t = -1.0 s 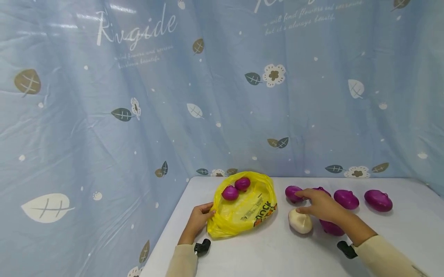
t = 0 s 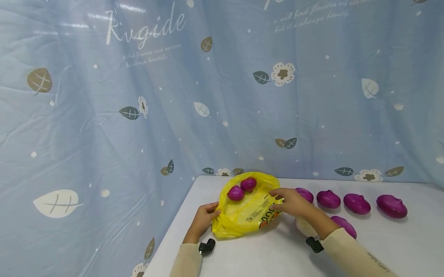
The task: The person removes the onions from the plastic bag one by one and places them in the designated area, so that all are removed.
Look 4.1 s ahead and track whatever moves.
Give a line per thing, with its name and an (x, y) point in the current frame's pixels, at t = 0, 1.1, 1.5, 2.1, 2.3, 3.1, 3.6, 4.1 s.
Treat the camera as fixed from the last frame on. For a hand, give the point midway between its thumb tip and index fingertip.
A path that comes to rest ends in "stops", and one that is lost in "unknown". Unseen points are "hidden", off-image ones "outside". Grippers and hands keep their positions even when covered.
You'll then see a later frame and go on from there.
right hand: (269, 203) (247, 198) (242, 195) (234, 190) (233, 191) (232, 198) (233, 197) (240, 198)

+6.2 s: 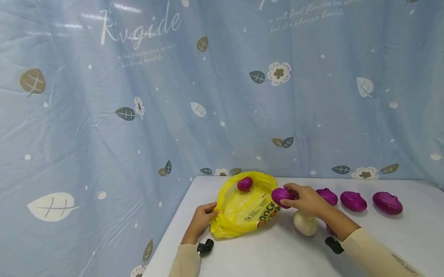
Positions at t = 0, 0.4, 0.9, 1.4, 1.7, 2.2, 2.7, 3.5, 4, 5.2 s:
purple onion: (282, 197) (295, 197) (315, 199) (339, 202) (349, 206) (360, 216) (369, 226) stops
right hand: (282, 196) (295, 196) (317, 198) (342, 200) (353, 204) (366, 214) (373, 226) (374, 233) (372, 226) (320, 200)

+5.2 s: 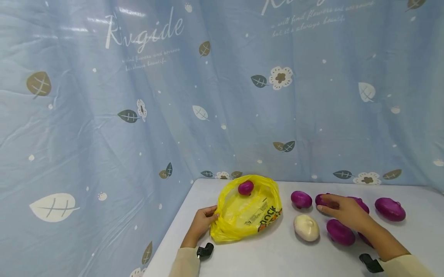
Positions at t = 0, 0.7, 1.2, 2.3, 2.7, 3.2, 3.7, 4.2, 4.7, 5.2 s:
purple onion: (246, 188) (246, 188) (246, 188) (245, 188) (243, 190) (240, 194) (244, 195) (249, 196) (257, 195) (265, 197)
right hand: (321, 205) (286, 199) (268, 193) (246, 189) (242, 191) (238, 195) (242, 195) (247, 196) (255, 194) (263, 196)

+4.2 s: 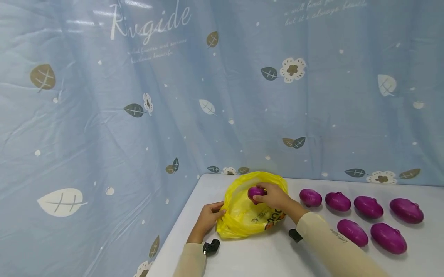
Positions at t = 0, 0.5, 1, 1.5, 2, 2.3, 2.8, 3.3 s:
purple onion: (257, 194) (265, 193) (274, 195) (288, 197) (301, 197) (310, 198) (326, 200) (346, 203)
right hand: (254, 193) (262, 192) (272, 194) (285, 195) (300, 196) (310, 197) (327, 199) (347, 201)

